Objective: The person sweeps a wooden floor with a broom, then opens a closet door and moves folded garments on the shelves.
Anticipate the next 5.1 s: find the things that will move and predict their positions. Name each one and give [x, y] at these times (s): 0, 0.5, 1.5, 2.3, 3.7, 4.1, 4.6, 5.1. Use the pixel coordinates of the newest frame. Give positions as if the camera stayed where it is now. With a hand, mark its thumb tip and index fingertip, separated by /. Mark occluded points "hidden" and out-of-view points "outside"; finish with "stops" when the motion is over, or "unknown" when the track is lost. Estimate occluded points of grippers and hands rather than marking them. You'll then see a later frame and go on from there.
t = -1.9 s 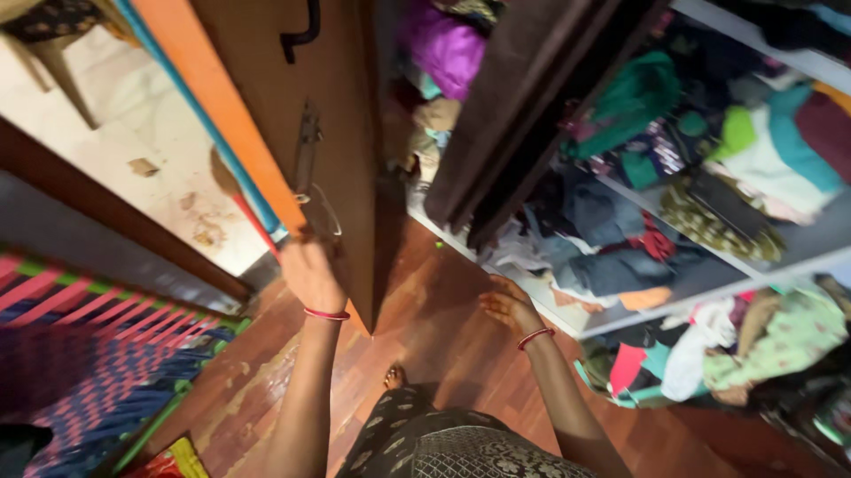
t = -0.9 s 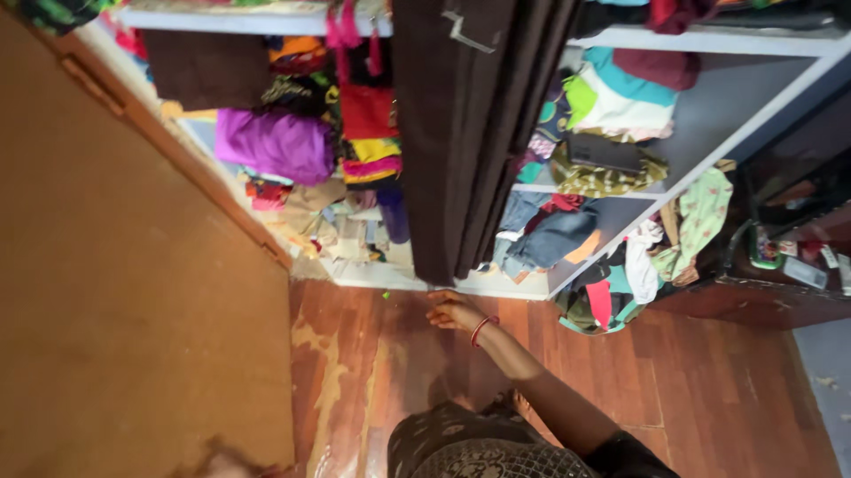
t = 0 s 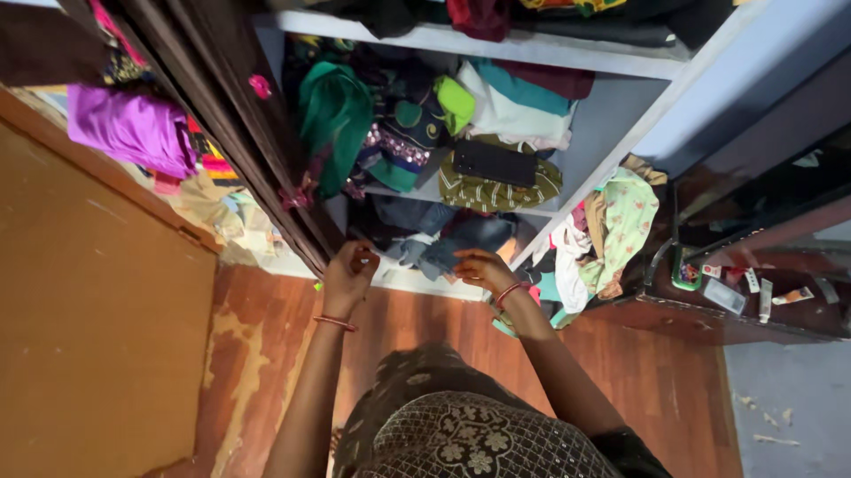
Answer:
dark brown curtain: [226, 119] [275, 157] [239, 209] [281, 212] [415, 187] stops
left hand: [374, 260]/[370, 246] [382, 255]/[372, 240] [288, 241]/[227, 226] [337, 270]/[303, 249] [458, 283]/[419, 269] [455, 238]/[425, 220] [475, 216]/[432, 193] [477, 187]/[449, 169]
right hand: [467, 260]/[457, 253] [486, 232]/[478, 223] [522, 230]/[515, 224] [509, 313]/[504, 303] [622, 295]/[611, 291] [566, 256]/[556, 250] [518, 207]/[511, 197] [490, 180]/[493, 149]

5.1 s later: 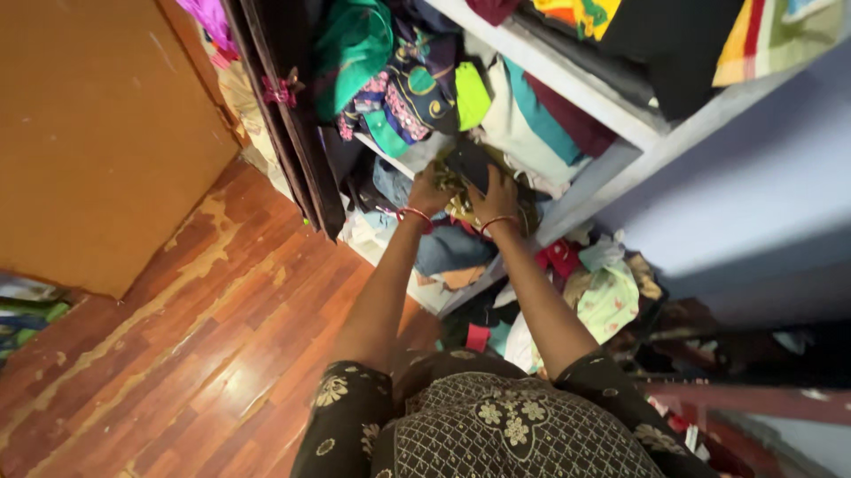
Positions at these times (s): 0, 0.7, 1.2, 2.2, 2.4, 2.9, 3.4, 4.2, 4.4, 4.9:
maroon printed garment: [492, 9] [492, 9] [492, 9] outside outside outside outside [285, 98] [238, 165] [62, 431]
yellow printed garment: [578, 13] [578, 13] [578, 13] outside outside outside hidden hidden hidden hidden
left hand: [457, 189]/[442, 160] [452, 190]/[435, 174] [444, 189]/[432, 185] [527, 46]/[530, 8] [494, 61]/[507, 17] outside [423, 38]/[438, 22] [89, 148]/[73, 131] outside outside
right hand: [470, 188]/[488, 161] [465, 185]/[492, 158] [471, 188]/[500, 164] [563, 66]/[560, 35] [557, 30]/outside outside outside outside outside [416, 99]/[392, 79]

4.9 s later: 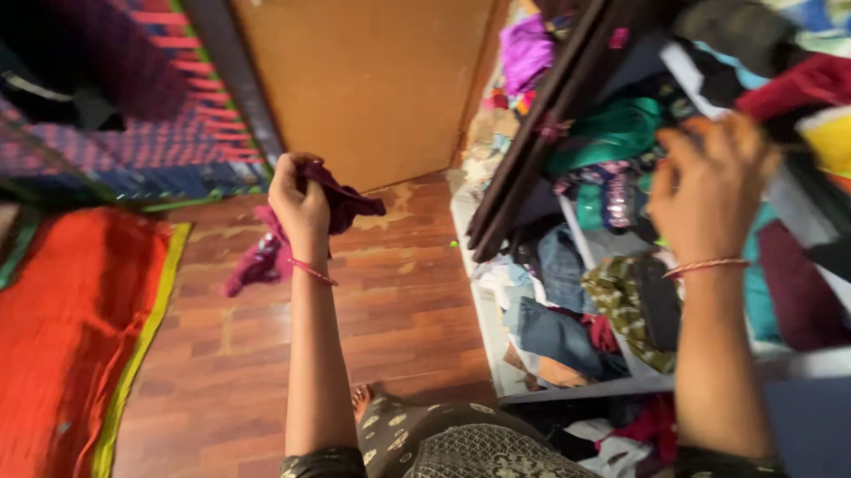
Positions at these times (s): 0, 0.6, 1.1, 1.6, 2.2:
brown wooden door: [366, 80] [366, 80] [366, 80] [366, 80] outside
maroon printed garment: [319, 219] [251, 239] [230, 147] [190, 50] [211, 7]
left hand: [310, 171]/[314, 160] [181, 154]/[189, 136] [225, 124]/[213, 98] [168, 18]/[163, 7] outside
right hand: [668, 172]/[661, 150] [250, 188]/[257, 170] [216, 72]/[216, 72] outside outside

